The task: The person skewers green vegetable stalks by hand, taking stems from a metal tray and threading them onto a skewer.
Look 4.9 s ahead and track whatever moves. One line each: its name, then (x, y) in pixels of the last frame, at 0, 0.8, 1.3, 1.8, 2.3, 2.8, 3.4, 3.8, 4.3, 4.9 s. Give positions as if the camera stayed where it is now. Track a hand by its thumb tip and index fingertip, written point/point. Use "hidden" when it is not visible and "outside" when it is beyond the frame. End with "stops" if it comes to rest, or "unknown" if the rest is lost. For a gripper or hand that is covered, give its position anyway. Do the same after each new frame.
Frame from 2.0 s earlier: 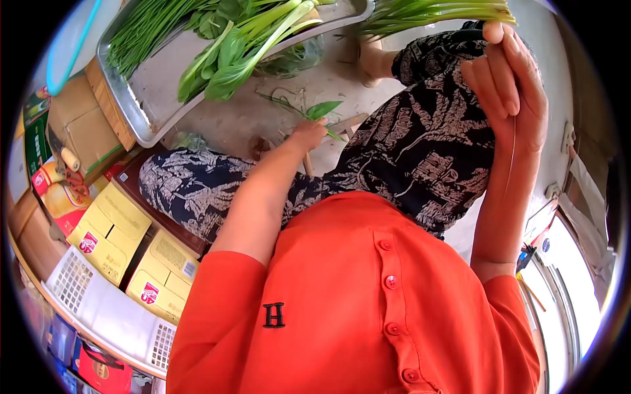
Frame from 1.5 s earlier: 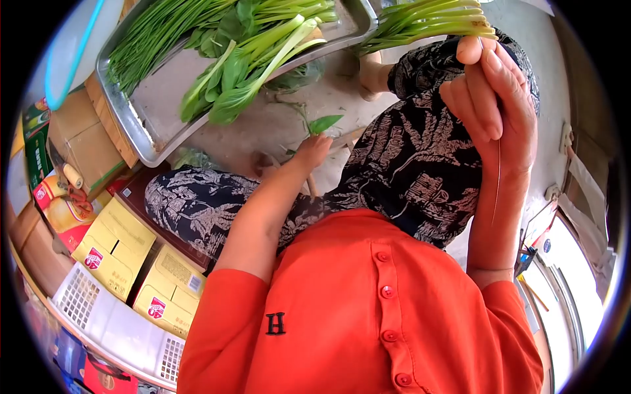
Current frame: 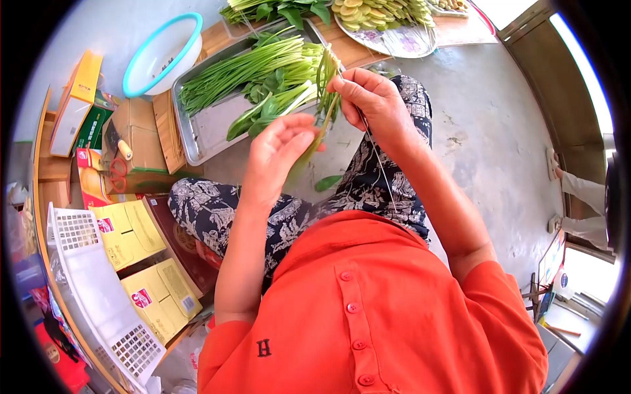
metal skewer with threaded green stalks: (330, 81) (306, 117) (300, 119) (296, 124) (298, 126) (303, 117) (355, 105) (366, 107) (357, 108) (341, 110)
single thin green stalk: (312, 148) (284, 138) (279, 137) (279, 136) (272, 131) (302, 131) hidden hidden hidden hidden
bunch of long green stalks: hidden hidden hidden hidden hidden hidden hidden (254, 59) (238, 56) (178, 59)
left hand: (312, 135)/(313, 126) (271, 97)/(276, 92) (260, 97)/(266, 93) (259, 100)/(263, 94) (258, 105)/(260, 98) (285, 107)/(286, 100) (270, 61)/(272, 60) (290, 65)/(291, 55) (266, 41)/(266, 35) outside
right hand: (339, 81)/(331, 94) (332, 131)/(321, 140) (325, 134)/(314, 145) (322, 138)/(311, 149) (324, 141)/(315, 152) (328, 127)/(317, 141) (378, 118)/(364, 130) (386, 122)/(374, 131) (379, 121)/(366, 131) (367, 122)/(355, 134)

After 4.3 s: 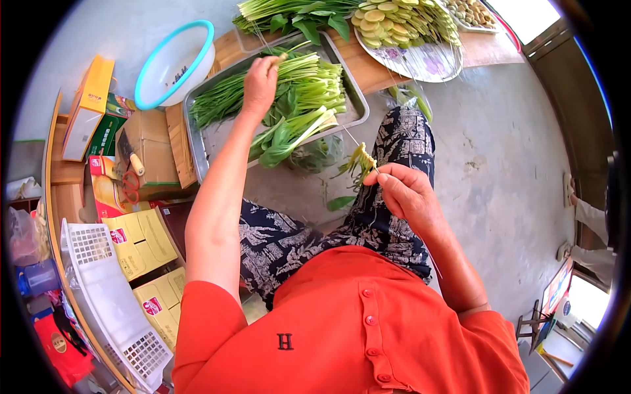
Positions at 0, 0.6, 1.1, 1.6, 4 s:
metal skewer with threaded green stalks: (362, 160) (344, 165) (329, 158) (303, 175) (300, 191)
bunch of long green stalks: (246, 81) (180, 97) (251, 183) (274, 195) (270, 212)
left hand: (275, 67)/(275, 60) (146, 23)/(139, 23) (229, 125)/(244, 116) (253, 145)/(265, 136) (258, 160)/(271, 157)
right hand: (383, 176)/(369, 184) (369, 180)/(357, 191) (355, 176)/(341, 187) (328, 193)/(316, 203) (326, 208)/(316, 219)

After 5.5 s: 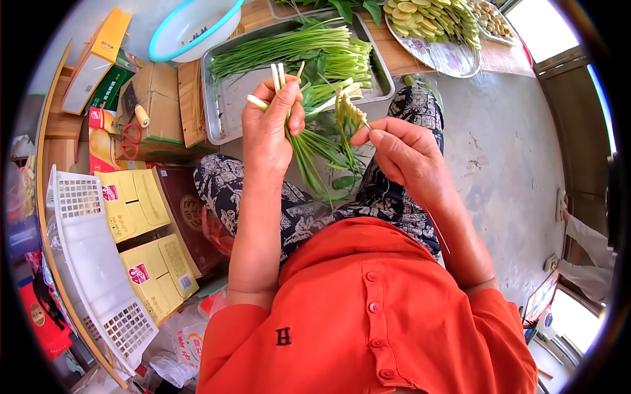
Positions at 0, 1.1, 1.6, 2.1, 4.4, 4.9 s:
metal skewer with threaded green stalks: (350, 113) (343, 121) (344, 122) hidden (349, 123) (348, 127)
bunch of long green stalks: (299, 141) (308, 148) (309, 148) (309, 149) (312, 151) (303, 150)
left hand: (292, 85)/(295, 82) (302, 85)/(311, 85) (302, 86)/(310, 86) (306, 87)/(313, 88) (308, 90)/(318, 85) (311, 94)/(317, 91)

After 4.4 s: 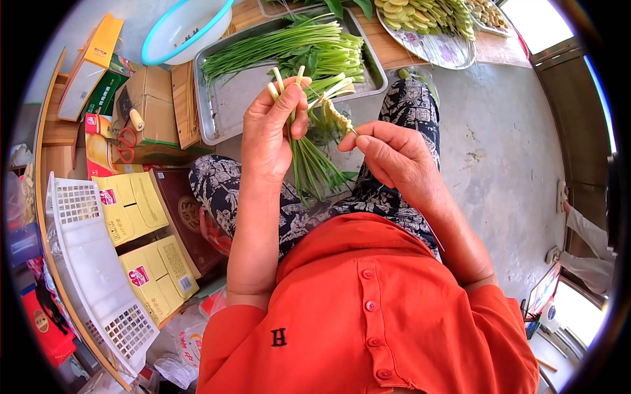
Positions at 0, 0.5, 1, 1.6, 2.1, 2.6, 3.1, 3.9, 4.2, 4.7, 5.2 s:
metal skewer with threaded green stalks: (335, 117) (335, 121) (344, 108) (340, 110) (331, 116) (333, 116) (333, 120) (334, 119) (370, 97) (325, 120) hidden
bunch of long green stalks: (300, 148) (290, 147) (289, 143) (294, 142) (295, 144) (295, 145) (288, 147) (290, 157) (257, 130) (287, 146) (288, 146)
left hand: (293, 86)/(305, 81) (296, 90)/(303, 86) (295, 88)/(300, 82) (283, 85)/(296, 85) (288, 84)/(299, 83) (291, 85)/(300, 83) (292, 89)/(301, 86) (311, 101)/(317, 94) (265, 90)/(268, 74) (282, 88)/(293, 82) (284, 92)/(295, 81)
right hand: (362, 138)/(346, 150) (365, 142)/(350, 155) (372, 125)/(355, 135) (367, 132)/(351, 143) (360, 135)/(344, 146) (361, 136)/(346, 150) (364, 139)/(348, 152) (364, 135)/(349, 148) (395, 116)/(377, 125) (357, 141)/(343, 154) unknown

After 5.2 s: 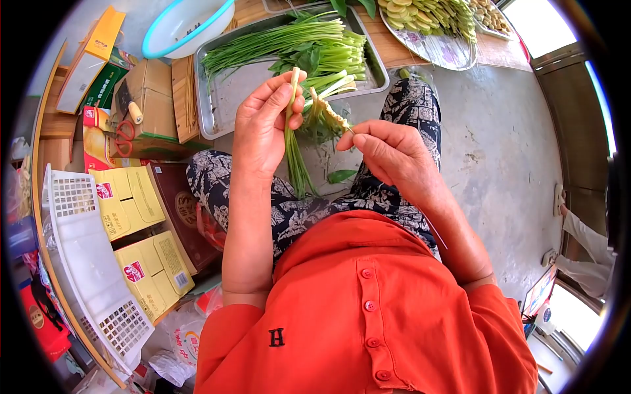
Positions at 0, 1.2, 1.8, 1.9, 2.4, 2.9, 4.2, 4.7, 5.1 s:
metal skewer with threaded green stalks: hidden (327, 119) (323, 118) (324, 116) (333, 103) (339, 120) (372, 115) (369, 116) (367, 118)
small bunch of long green stalks: hidden hidden hidden hidden hidden hidden (281, 35) (269, 36) (246, 24)
left hand: (288, 84)/(300, 74) (287, 89)/(296, 74) (303, 99)/(294, 66) (304, 98)/(296, 63) (327, 89)/(336, 83) (341, 106)/(347, 104) (319, 43)/(323, 36) (309, 26)/(309, 17) outside

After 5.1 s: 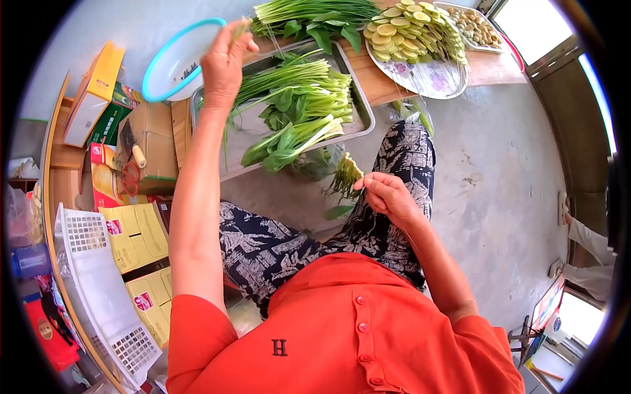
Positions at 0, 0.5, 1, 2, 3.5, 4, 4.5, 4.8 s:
metal skewer with threaded green stalks: (348, 171) (340, 162) (301, 176) hidden (300, 195) (305, 198) (322, 194) (321, 196)
small bunch of long green stalks: (227, 84) (252, 173) (266, 195) (266, 202) (265, 208) (262, 205) (268, 205) (269, 203)
left hand: (249, 34)/(247, 25) (252, 109)/(255, 106) (255, 145)/(264, 140) (250, 151)/(257, 146) (254, 158)/(264, 152) (257, 158)/(260, 152) (256, 149)/(266, 146) (266, 151)/(273, 149)
right hand: (367, 181)/(358, 189) (368, 179)/(353, 190) (330, 193)/(318, 205) unknown

